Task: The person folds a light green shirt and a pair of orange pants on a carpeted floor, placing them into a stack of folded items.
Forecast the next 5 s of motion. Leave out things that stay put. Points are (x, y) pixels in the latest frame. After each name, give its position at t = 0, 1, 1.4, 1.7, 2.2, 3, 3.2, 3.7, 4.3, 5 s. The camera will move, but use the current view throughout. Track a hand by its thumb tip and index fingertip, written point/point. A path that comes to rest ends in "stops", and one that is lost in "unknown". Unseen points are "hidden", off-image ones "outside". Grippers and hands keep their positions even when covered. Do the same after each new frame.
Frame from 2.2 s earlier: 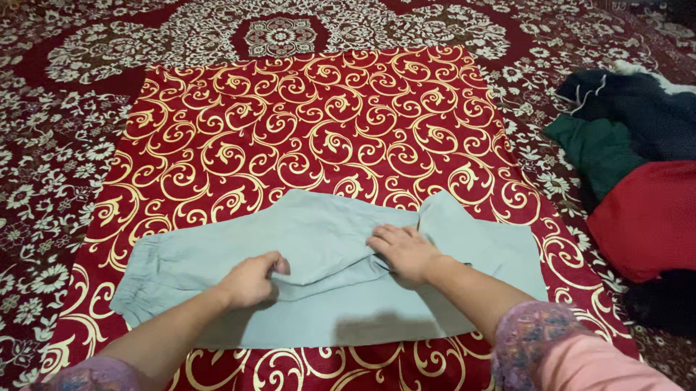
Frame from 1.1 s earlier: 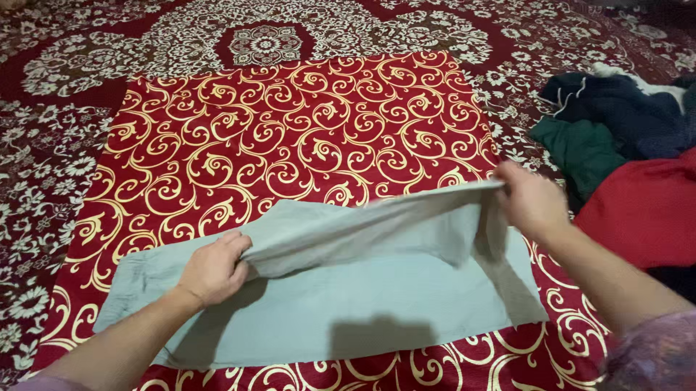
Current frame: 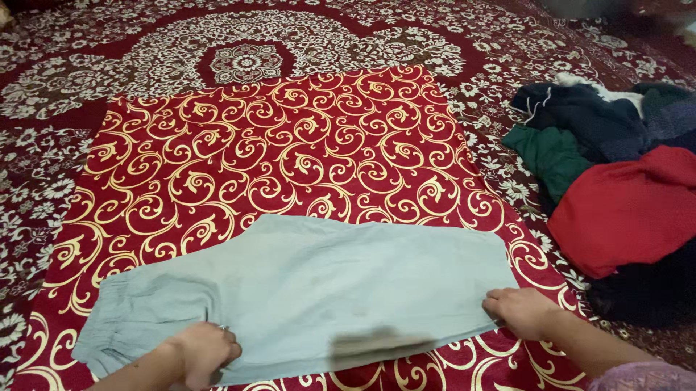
pale green trousers: (310, 295) (313, 284) (311, 284) (308, 282) (306, 288) (296, 296) (292, 296) (292, 297) (294, 293) (298, 302)
left hand: (215, 375)/(225, 361) (287, 234)/(301, 215) (286, 224)/(290, 211) (272, 220)/(265, 217) (272, 236)/(267, 212) (146, 373)/(161, 339) (152, 366)/(162, 338) (151, 352)/(159, 338) (95, 390)/(111, 375) (250, 326)/(268, 305)
right hand: (502, 319)/(490, 310) (373, 266)/(353, 246) (369, 271)/(352, 245) (370, 272)/(351, 246) (374, 275)/(354, 251) (345, 312)/(336, 294) (314, 338)/(306, 320) (286, 354)/(278, 348) (295, 372)/(280, 364) (445, 306)/(451, 284)

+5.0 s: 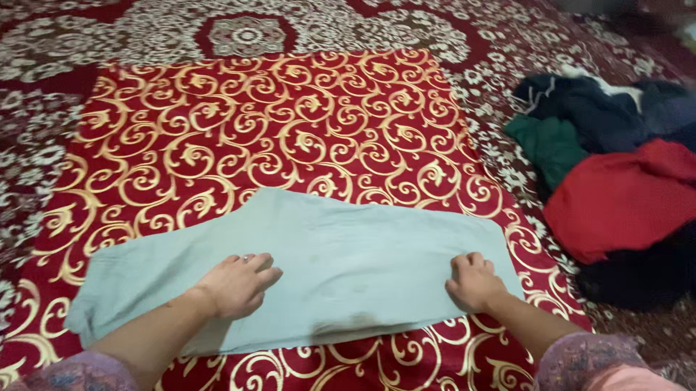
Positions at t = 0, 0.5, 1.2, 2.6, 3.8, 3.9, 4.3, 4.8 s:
pale green trousers: (302, 274) (309, 272) (254, 281) (245, 274) (234, 284) (225, 284) (130, 304) (117, 297)
left hand: (256, 295)/(273, 275) (284, 293)/(293, 266) (274, 232)/(288, 242) (207, 280)/(223, 259) (182, 310)/(188, 278) (171, 299)/(174, 275) (100, 280)/(105, 289) (82, 307)/(86, 297)
right hand: (448, 283)/(455, 262) (485, 268)/(507, 263) (295, 260)/(288, 239) (336, 261)/(333, 250) (336, 264)/(337, 241) (323, 253)/(326, 228) (139, 258)/(119, 227) (155, 307)/(147, 281)

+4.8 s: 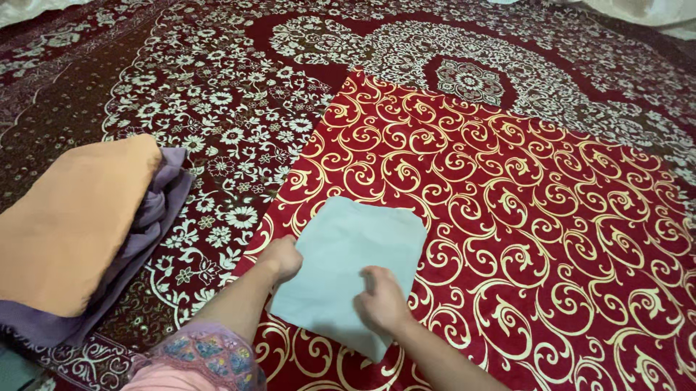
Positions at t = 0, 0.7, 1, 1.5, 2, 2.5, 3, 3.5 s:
pale green trousers: (348, 269) (358, 273) (329, 257) (149, 202) (32, 210) (14, 218) (10, 234) (10, 234)
left hand: (298, 256)/(296, 247) (326, 250)/(317, 240) (294, 216)/(297, 215) (92, 160)/(85, 169) (85, 229)/(50, 217) (100, 259)/(90, 255) (113, 279)/(108, 259) (230, 230)/(230, 221)
right hand: (362, 291)/(362, 265) (410, 280)/(414, 275) (395, 238)/(389, 235) (240, 168)/(238, 155) (127, 266)/(126, 242) (197, 267)/(193, 264) (236, 257)/(229, 253) (404, 215)/(403, 200)

